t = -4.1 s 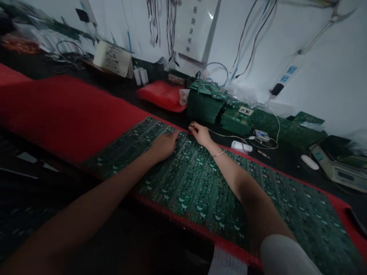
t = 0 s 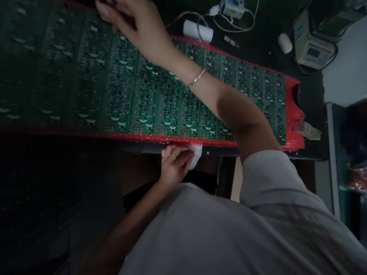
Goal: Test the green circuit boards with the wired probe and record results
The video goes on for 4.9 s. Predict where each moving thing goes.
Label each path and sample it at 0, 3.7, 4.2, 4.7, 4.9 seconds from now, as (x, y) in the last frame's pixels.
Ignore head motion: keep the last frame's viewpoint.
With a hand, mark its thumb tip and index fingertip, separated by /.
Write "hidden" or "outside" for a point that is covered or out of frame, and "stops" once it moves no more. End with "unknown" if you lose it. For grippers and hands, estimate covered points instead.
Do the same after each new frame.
wired test probe: (118, 17) hidden (249, 79) stops
small white-handled knife: (231, 42) hidden hidden (318, 74) (250, 161)

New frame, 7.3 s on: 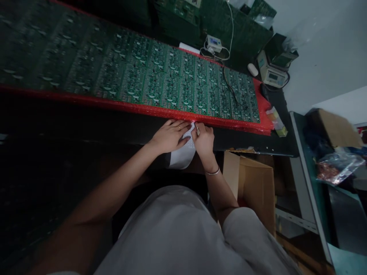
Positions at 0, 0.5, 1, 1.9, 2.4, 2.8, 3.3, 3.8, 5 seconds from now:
small white-handled knife: (197, 130) (197, 131) (198, 134) (198, 140) (198, 144) (198, 143) (199, 143) (199, 146) (206, 151)
right hand: (196, 128)/(194, 128) (196, 130)/(194, 129) (196, 133)/(194, 132) (196, 139)/(195, 138) (197, 144)/(195, 143) (197, 143)/(195, 141) (198, 142)/(196, 140) (198, 146)/(196, 144) (204, 148)/(203, 145)

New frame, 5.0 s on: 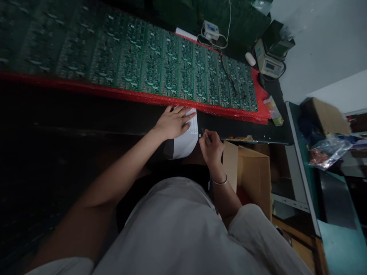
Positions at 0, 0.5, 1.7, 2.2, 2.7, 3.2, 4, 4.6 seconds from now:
small white-handled knife: (206, 139) (202, 126) (194, 119) (194, 123) (195, 128) (195, 133) (196, 138) (197, 133)
right hand: (204, 136)/(204, 134) (200, 123)/(199, 121) (193, 119)/(191, 119) (193, 124)/(191, 122) (194, 128)/(192, 127) (194, 132)/(192, 131) (195, 138)/(192, 137) (196, 133)/(194, 131)

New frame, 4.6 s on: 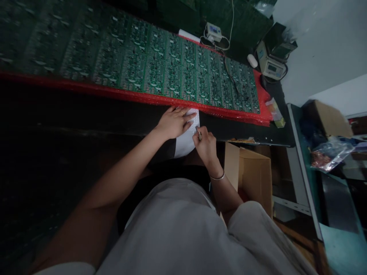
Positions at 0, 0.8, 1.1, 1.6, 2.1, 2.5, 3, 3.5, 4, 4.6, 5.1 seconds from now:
small white-handled knife: (200, 134) (199, 140) (205, 141) (206, 131) (194, 121) (192, 120) (191, 121) (191, 125) (191, 130) (191, 136) (191, 141)
left hand: (192, 123)/(196, 115) (192, 123)/(196, 114) (192, 124)/(196, 116) (187, 125)/(190, 118) stops
right hand: (198, 134)/(196, 132) (198, 141)/(196, 139) (203, 139)/(202, 136) (203, 129)/(202, 125) (192, 120)/(191, 117) (190, 119)/(189, 117) (189, 121)/(188, 120) (190, 124)/(188, 123) (190, 129)/(189, 128) (190, 136)/(189, 134) (191, 140)/(189, 137)

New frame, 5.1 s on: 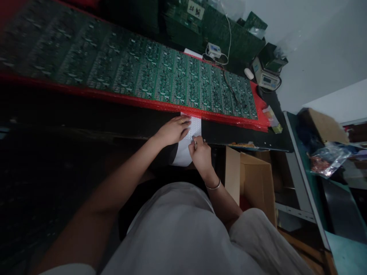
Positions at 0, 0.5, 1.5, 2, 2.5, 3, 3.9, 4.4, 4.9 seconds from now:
small white-handled knife: (194, 144) (196, 142) (203, 142) (197, 127) (193, 125) (192, 125) (193, 133) (193, 137) (193, 140)
right hand: (194, 143)/(192, 141) (195, 141)/(193, 141) (202, 141)/(199, 139) (196, 126)/(194, 123) (192, 124)/(190, 121) (191, 124)/(190, 123) (192, 133)/(191, 131) (192, 138)/(190, 136) (192, 140)/(191, 138)

